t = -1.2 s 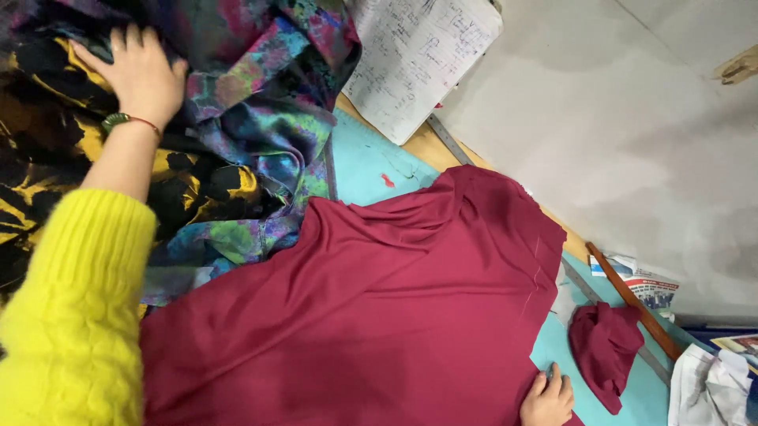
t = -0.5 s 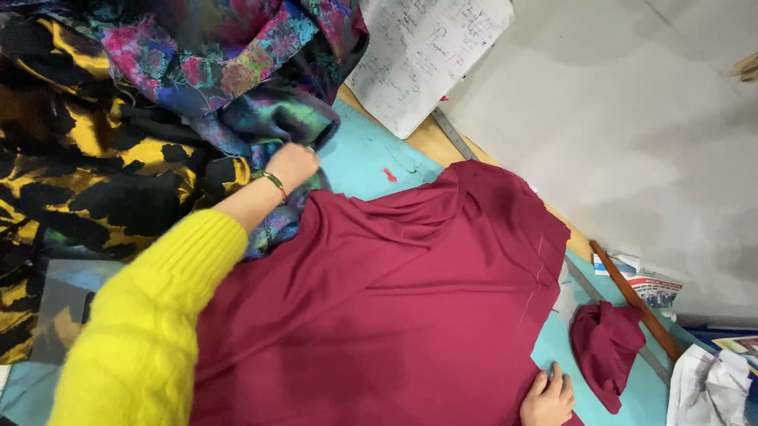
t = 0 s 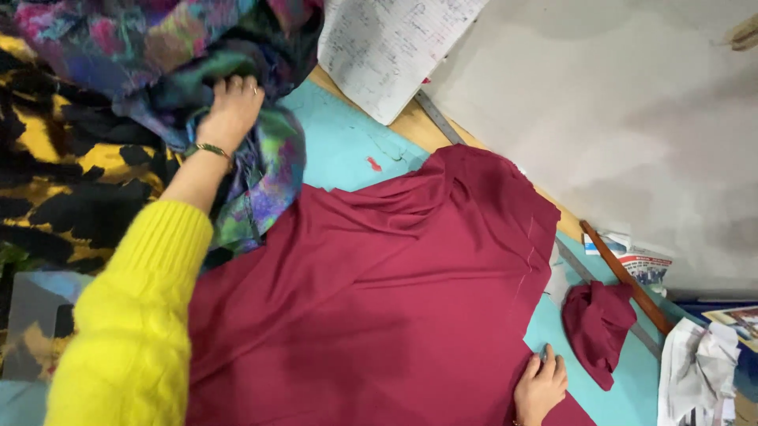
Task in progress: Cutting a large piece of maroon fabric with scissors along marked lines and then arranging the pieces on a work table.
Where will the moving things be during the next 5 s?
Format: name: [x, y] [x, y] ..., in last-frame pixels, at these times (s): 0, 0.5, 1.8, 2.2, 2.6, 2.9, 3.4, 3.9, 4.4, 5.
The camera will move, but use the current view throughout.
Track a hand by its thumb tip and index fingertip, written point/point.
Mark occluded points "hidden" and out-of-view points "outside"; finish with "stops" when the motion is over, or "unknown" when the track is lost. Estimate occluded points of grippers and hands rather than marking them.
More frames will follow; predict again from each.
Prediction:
large maroon fabric: [373, 310] [388, 311] [389, 309] [394, 309] [393, 308] [396, 308] [392, 304] [387, 328] [392, 339] [404, 366]
multicolored blue-purple patterned fabric: [207, 95] [222, 135] stops
left hand: [251, 98]/[252, 100] [371, 206]/[358, 188] [399, 318]/[403, 309] [399, 281]/[405, 260] [390, 221]/[383, 198] [384, 208]/[382, 209] [361, 399]/[377, 354] [286, 362]/[282, 318] outside/[367, 401] outside
right hand: [537, 357]/[551, 346] [535, 356]/[548, 345] [503, 338]/[513, 325] [453, 294]/[460, 275] [474, 297]/[482, 283] [473, 297]/[483, 282] [449, 342]/[467, 321] outside outside outside

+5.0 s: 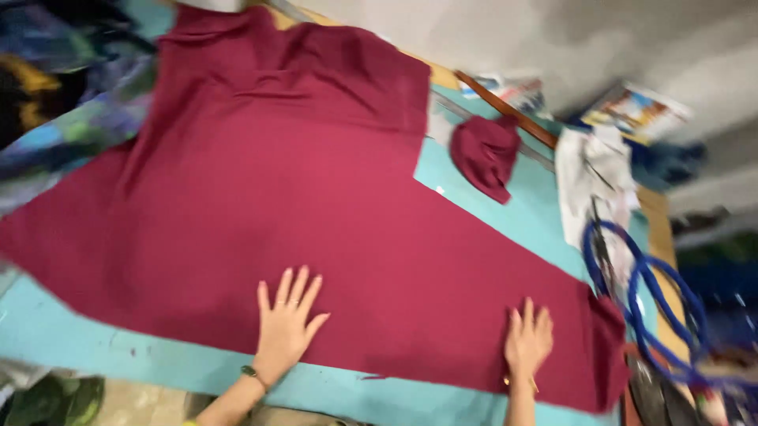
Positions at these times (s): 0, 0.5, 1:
left hand: [327, 315]/[320, 278] [318, 261]/[299, 231] [191, 211]/[169, 182]

